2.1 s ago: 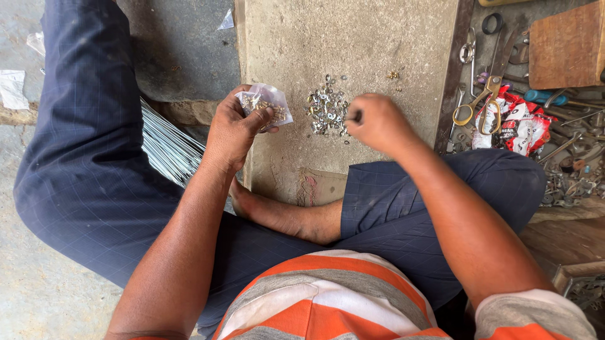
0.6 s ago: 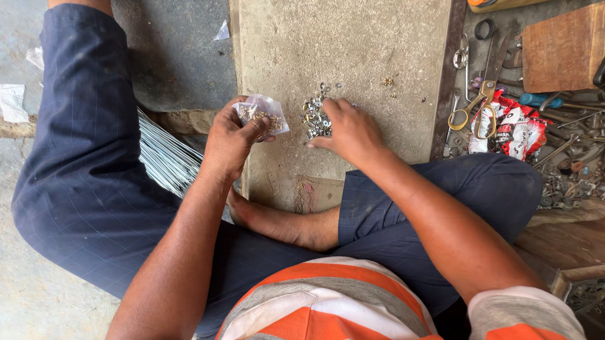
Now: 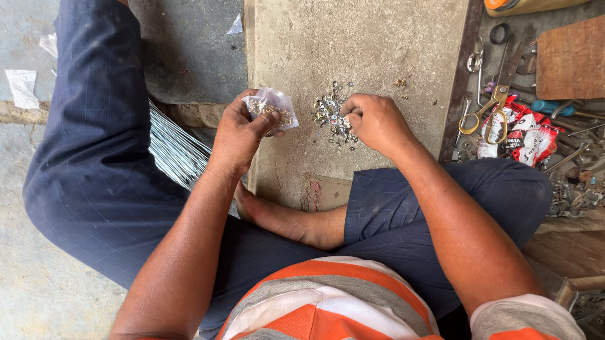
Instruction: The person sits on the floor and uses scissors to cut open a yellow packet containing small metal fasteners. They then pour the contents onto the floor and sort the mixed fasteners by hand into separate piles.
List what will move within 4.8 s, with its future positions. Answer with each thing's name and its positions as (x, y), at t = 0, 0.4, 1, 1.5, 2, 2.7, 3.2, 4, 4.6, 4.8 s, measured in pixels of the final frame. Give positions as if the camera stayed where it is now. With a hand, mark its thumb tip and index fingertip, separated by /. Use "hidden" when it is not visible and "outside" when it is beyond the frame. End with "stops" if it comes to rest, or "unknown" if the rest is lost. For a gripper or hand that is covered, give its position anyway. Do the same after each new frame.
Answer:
pile of small silver washers: (333, 115) (329, 115) (324, 116) (325, 117) (319, 120) (326, 123) (325, 122) (339, 114) (330, 119) (327, 121)
right hand: (349, 117)/(346, 113) (344, 124)/(339, 122) (330, 122)/(332, 116) (340, 129)/(332, 123) (331, 126)/(320, 115) (348, 118)/(342, 105) (342, 117)/(342, 92) (324, 153)/(326, 125) (345, 131)/(353, 103) (346, 140)/(350, 114)

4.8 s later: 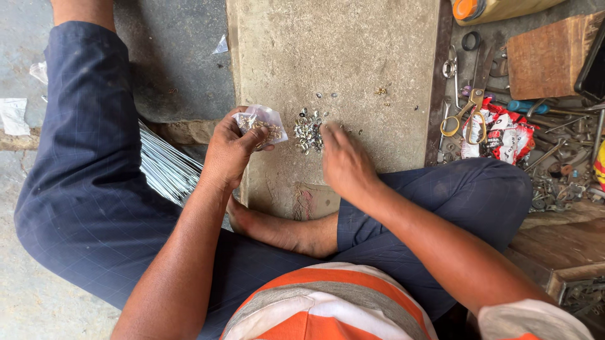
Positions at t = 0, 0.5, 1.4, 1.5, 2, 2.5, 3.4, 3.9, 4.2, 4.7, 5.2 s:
small clear plastic bag of brass fasteners: (261, 125) (263, 124) (281, 144) (288, 149) (306, 151) (313, 148) (318, 144) (316, 150) (317, 154) (333, 171) (334, 195)
pile of small silver washers: (309, 131) (316, 132) (320, 123) stops
handful of brass fasteners: hidden hidden hidden hidden hidden hidden (314, 148) (318, 144) (324, 141) (332, 130) (330, 126)
left hand: (264, 128)/(262, 114) (265, 130)/(260, 112) (283, 152)/(282, 133) (289, 156)/(288, 137) (303, 160)/(298, 142) (306, 162)/(287, 137) (312, 162)/(290, 132) (309, 167)/(295, 142) (303, 164)/(301, 148) (312, 180)/(318, 169) (319, 209)/(320, 199)
right hand: (333, 147)/(335, 122) (331, 161)/(335, 133) (345, 147)/(341, 142) (333, 140)/(329, 132) (311, 133)/(307, 140) (312, 125)/(301, 139) (309, 125)/(302, 136) (311, 121)/(303, 134) (311, 121)/(310, 134) (318, 127)/(316, 125) (319, 131)/(316, 128)

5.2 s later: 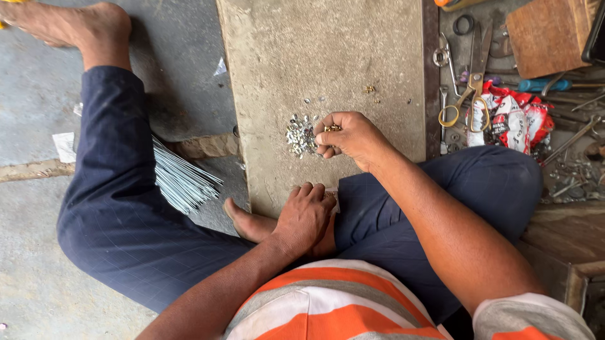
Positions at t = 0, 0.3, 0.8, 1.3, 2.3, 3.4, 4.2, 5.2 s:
handful of brass fasteners: (332, 132) (328, 144) hidden hidden (290, 144) hidden hidden (286, 138)
small fastener with silver washer: hidden hidden hidden hidden hidden (295, 134) hidden (290, 15)
left hand: (328, 215)/(329, 205) (313, 179)/(314, 174) (273, 137)/(293, 131) (286, 133)/(301, 129) (307, 140)/(310, 139) (296, 134)/(304, 141) (295, 137)/(305, 137) (301, 135)/(300, 131)
right hand: (321, 139)/(319, 136) (317, 132)/(315, 136) (269, 138)/(267, 149) (275, 147)/(268, 129) (324, 130)/(322, 124) (302, 139)/(301, 134) (309, 120)/(313, 119) (341, 96)/(342, 90)

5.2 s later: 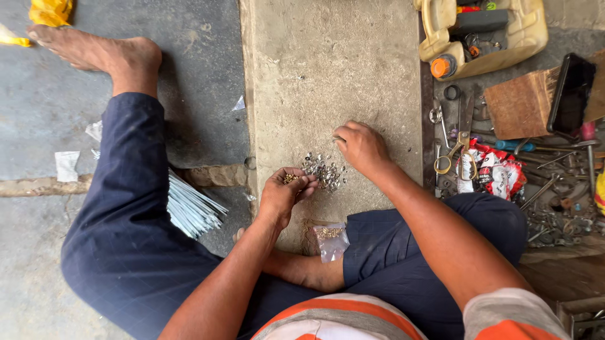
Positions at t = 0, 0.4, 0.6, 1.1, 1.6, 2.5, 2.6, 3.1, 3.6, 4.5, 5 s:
handful of brass fasteners: (289, 178) (281, 175) (279, 175) (280, 176) (281, 176) (277, 177) (277, 177) (279, 178) (281, 179) (285, 182) (291, 181)
small fastener with silver washer: hidden (308, 152) (294, 167) (294, 172) (303, 138) (317, 83) stops
small fastener with silver washer: hidden hidden hidden hidden hidden hidden hidden (297, 172) (295, 169) (332, 80) (332, 80)
left hand: (303, 176)/(302, 173) (297, 169)/(299, 172) (291, 167)/(294, 170) (292, 170)/(298, 172) (295, 172)/(298, 168) (293, 169)/(292, 171) (292, 170)/(292, 171) (294, 171)/(296, 173) (291, 169)/(299, 173) (304, 177)/(305, 176) (305, 179)/(307, 176)
right hand: (337, 145)/(339, 140) (313, 158)/(314, 154) (299, 169)/(299, 166) (296, 172)/(301, 168) (318, 124)/(319, 125) (311, 163)/(310, 154) (312, 162)/(313, 158) (301, 170)/(298, 167) (305, 165)/(306, 163) (320, 165)/(320, 155) (319, 173)/(323, 172)

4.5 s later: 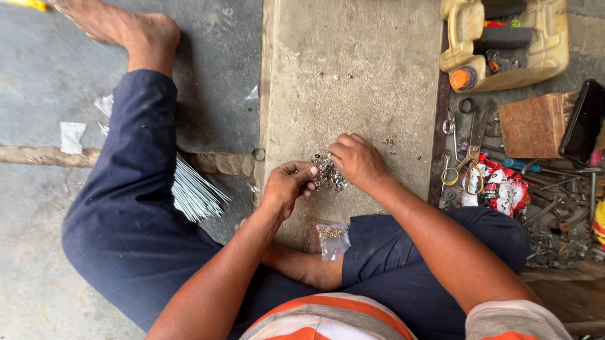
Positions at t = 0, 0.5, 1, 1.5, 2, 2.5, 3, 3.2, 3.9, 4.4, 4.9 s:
small fastener with silver washer: hidden hidden (315, 167) (314, 165) (366, 78) stops
small fastener with silver washer: hidden hidden hidden hidden hidden hidden (327, 165) (313, 169) (366, 105) (370, 80) (370, 80)
right hand: (331, 160)/(332, 150) (330, 167)/(333, 167) (317, 170)/(316, 167) (315, 170)/(318, 165) (366, 85)/(369, 83) (343, 153)/(345, 149) (331, 166)/(334, 164) (317, 171)/(317, 167) (365, 107)/(366, 105) (340, 132)/(341, 131) (328, 158)/(331, 157)

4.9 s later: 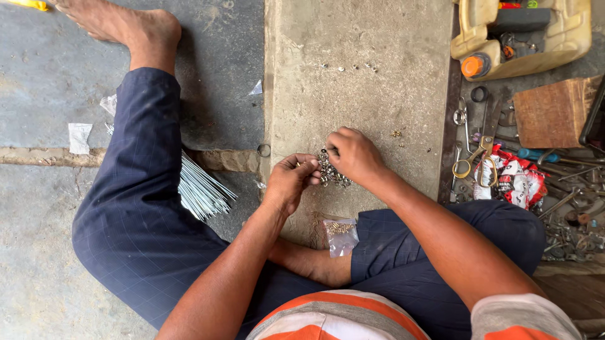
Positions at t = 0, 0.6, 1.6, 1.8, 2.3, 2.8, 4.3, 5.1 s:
small fastener with silver washer: hidden (313, 157) (384, 67) stops
small fastener with silver washer: hidden hidden hidden hidden hidden (315, 159) (304, 174) (390, 76)
left hand: (313, 160)/(314, 159) (309, 157)/(312, 158) (315, 162)/(317, 158) (310, 156)/(317, 157) (306, 160)/(313, 156) (309, 156)/(313, 158) (297, 176)/(300, 175) (324, 135)/(325, 127)
right hand: (332, 150)/(335, 149) (318, 160)/(317, 156) (381, 74)/(385, 69) (343, 124)/(341, 117) (325, 154)/(323, 150) (319, 161)/(317, 156) (320, 184)/(318, 177) (390, 82)/(395, 80)

